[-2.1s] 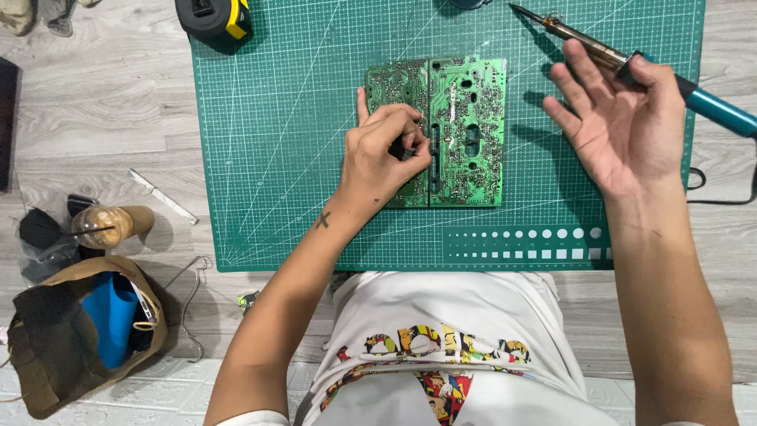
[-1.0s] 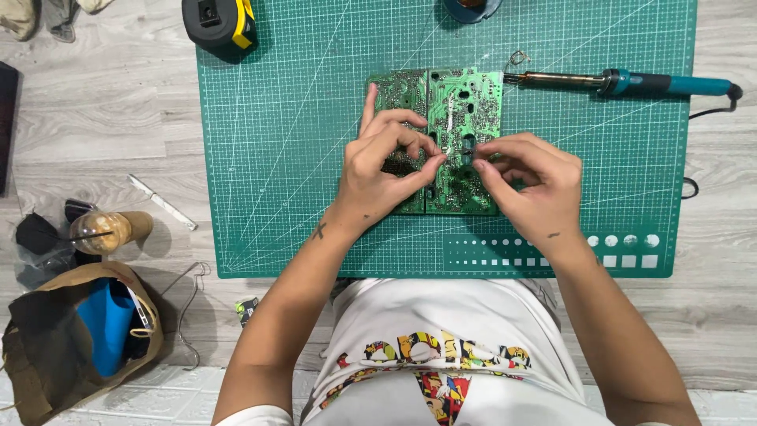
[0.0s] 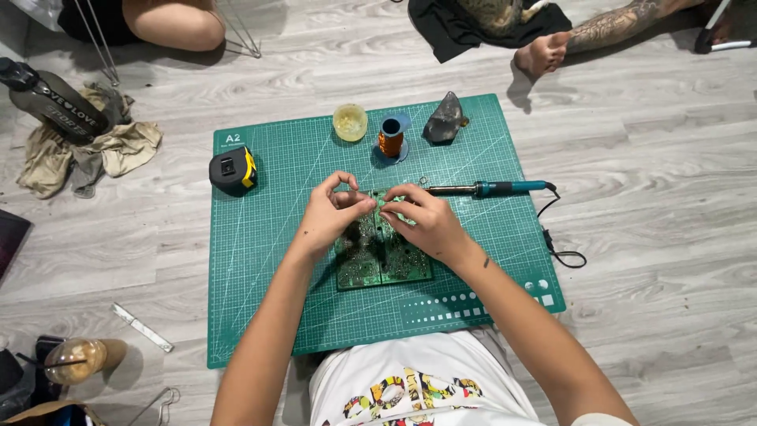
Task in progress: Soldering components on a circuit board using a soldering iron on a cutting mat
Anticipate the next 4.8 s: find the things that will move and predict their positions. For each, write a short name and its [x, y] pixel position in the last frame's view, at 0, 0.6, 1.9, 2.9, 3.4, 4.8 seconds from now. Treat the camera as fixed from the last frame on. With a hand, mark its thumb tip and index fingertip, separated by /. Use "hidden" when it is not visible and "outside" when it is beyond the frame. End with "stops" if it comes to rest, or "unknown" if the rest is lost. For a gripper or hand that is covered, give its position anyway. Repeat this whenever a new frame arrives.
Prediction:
teal-handled soldering iron: [485, 189] [485, 189] [511, 155] [496, 159] stops
green circuit board: [383, 240] [383, 240] [383, 240] [383, 240] [383, 240] [385, 202]
left hand: [371, 204]/[356, 187] [359, 202]/[353, 184] [380, 211]/[382, 207] [377, 203]/[369, 200] [394, 203]/[377, 187] [413, 263]/[411, 167]
right hand: [387, 210]/[384, 210] [464, 163]/[458, 161] [495, 171]/[503, 153] [472, 168]/[479, 144] [400, 192]/[392, 189] [447, 215]/[440, 207]

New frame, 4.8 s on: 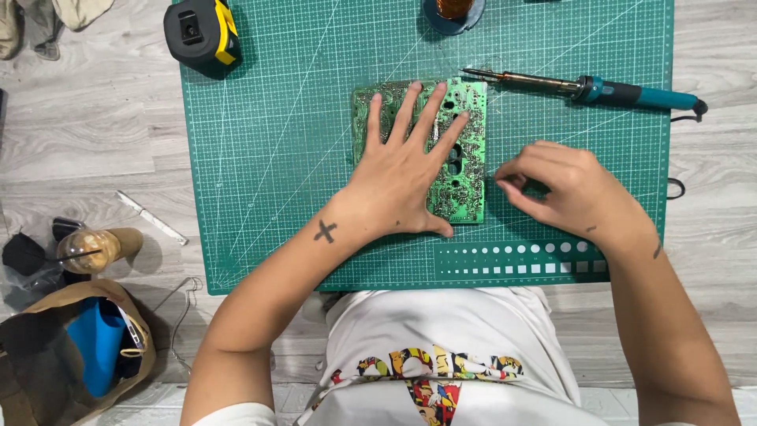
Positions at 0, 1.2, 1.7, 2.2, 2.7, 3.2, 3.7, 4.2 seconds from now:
green circuit board: [420, 153] [410, 129] [406, 151] stops
left hand: [449, 235]/[464, 108] [403, 229]/[369, 99] [348, 233]/[387, 106] [412, 232]/[417, 193] [419, 228]/[419, 202] [414, 228]/[422, 201] [415, 228]/[422, 199] [416, 229]/[417, 192]
right hand: [507, 187]/[501, 177] [479, 181]/[474, 171] [448, 193]/[443, 189] [450, 198]/[437, 191] [431, 196]/[443, 196] [442, 205]/[441, 198] [442, 201]/[439, 203] [443, 202]/[440, 205]

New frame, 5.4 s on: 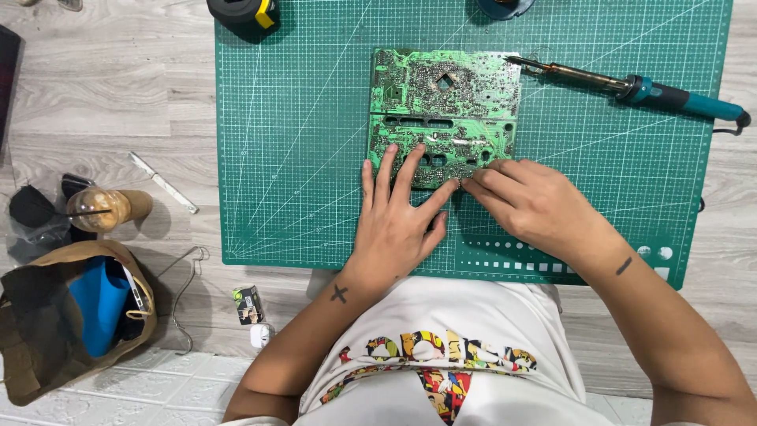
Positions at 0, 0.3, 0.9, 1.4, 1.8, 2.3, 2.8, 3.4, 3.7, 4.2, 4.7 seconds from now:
left hand: [443, 209]/[457, 179] [443, 207]/[457, 179] [440, 211]/[452, 177] [443, 211]/[452, 180] [443, 209]/[453, 181] [442, 209]/[451, 179] [444, 208]/[457, 179] [443, 207]/[459, 178] [443, 208]/[454, 178] [442, 209]/[441, 171] [442, 179]/[430, 134]
right hand: [476, 182]/[476, 183] [476, 182]/[476, 183] [478, 182]/[478, 184] [474, 183]/[477, 184] [477, 183]/[479, 187] [476, 183]/[480, 187] [477, 185]/[477, 187] [477, 183]/[472, 183] [479, 183]/[477, 184] [461, 142]/[462, 145] [459, 133]/[462, 141]

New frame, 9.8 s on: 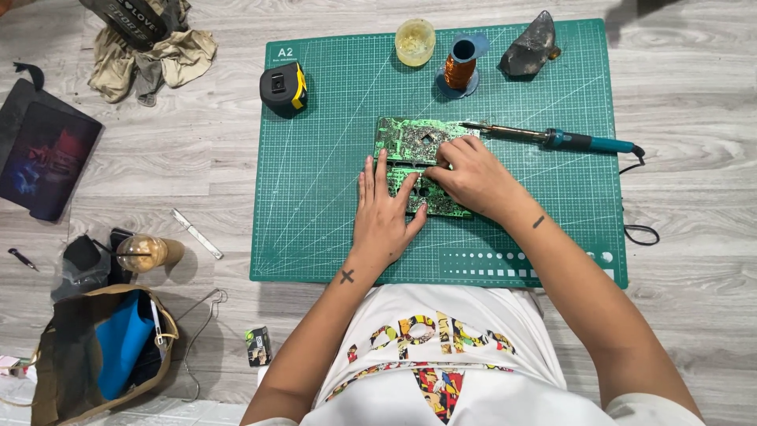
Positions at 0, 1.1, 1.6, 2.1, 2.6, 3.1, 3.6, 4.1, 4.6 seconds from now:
left hand: [426, 204]/[417, 175] [424, 205]/[417, 167] [425, 204]/[421, 172] [423, 209]/[417, 176] [406, 190]/[405, 192] [392, 165]/[384, 175] [468, 211]/[473, 197] [527, 273]/[542, 226] [581, 338]/[568, 324]
right hand: [436, 169]/[440, 173] [438, 168]/[441, 171] [441, 159]/[440, 170] [435, 168]/[435, 173] [430, 181]/[434, 176] [536, 102]/[496, 117] [491, 146]/[418, 114] [533, 185]/[478, 127] [616, 131]/[574, 153]

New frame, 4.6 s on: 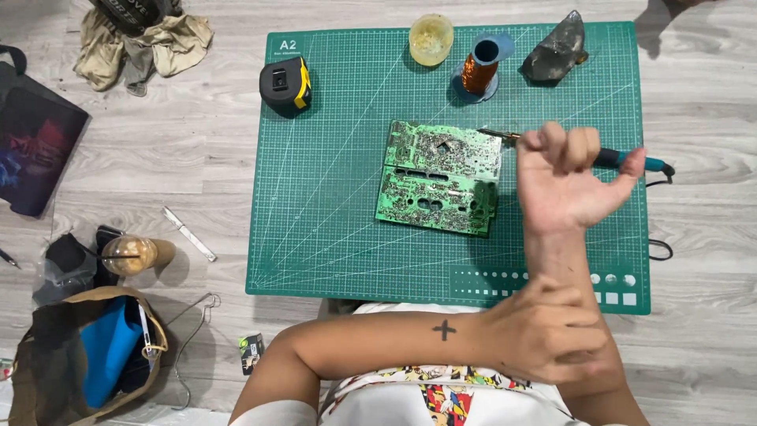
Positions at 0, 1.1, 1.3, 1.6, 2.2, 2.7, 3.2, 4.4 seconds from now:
short thin wire: hidden [467, 175] [463, 167] [475, 142] [461, 152] [457, 148] stops
left hand: [603, 367]/[587, 349] [444, 181]/[432, 182] [450, 175]/[443, 169] [455, 163]/[460, 139] [455, 158]/[454, 155] [453, 158]/[462, 161] [438, 156]/[444, 174] [445, 165]/[450, 150]
right hand: [646, 150]/[599, 170] [484, 171]/[494, 174] [477, 160]/[476, 161] [480, 139]/[480, 144] [466, 142]/[469, 139] [465, 139]/[468, 141] [475, 124]/[476, 127] [463, 150]/[480, 148]

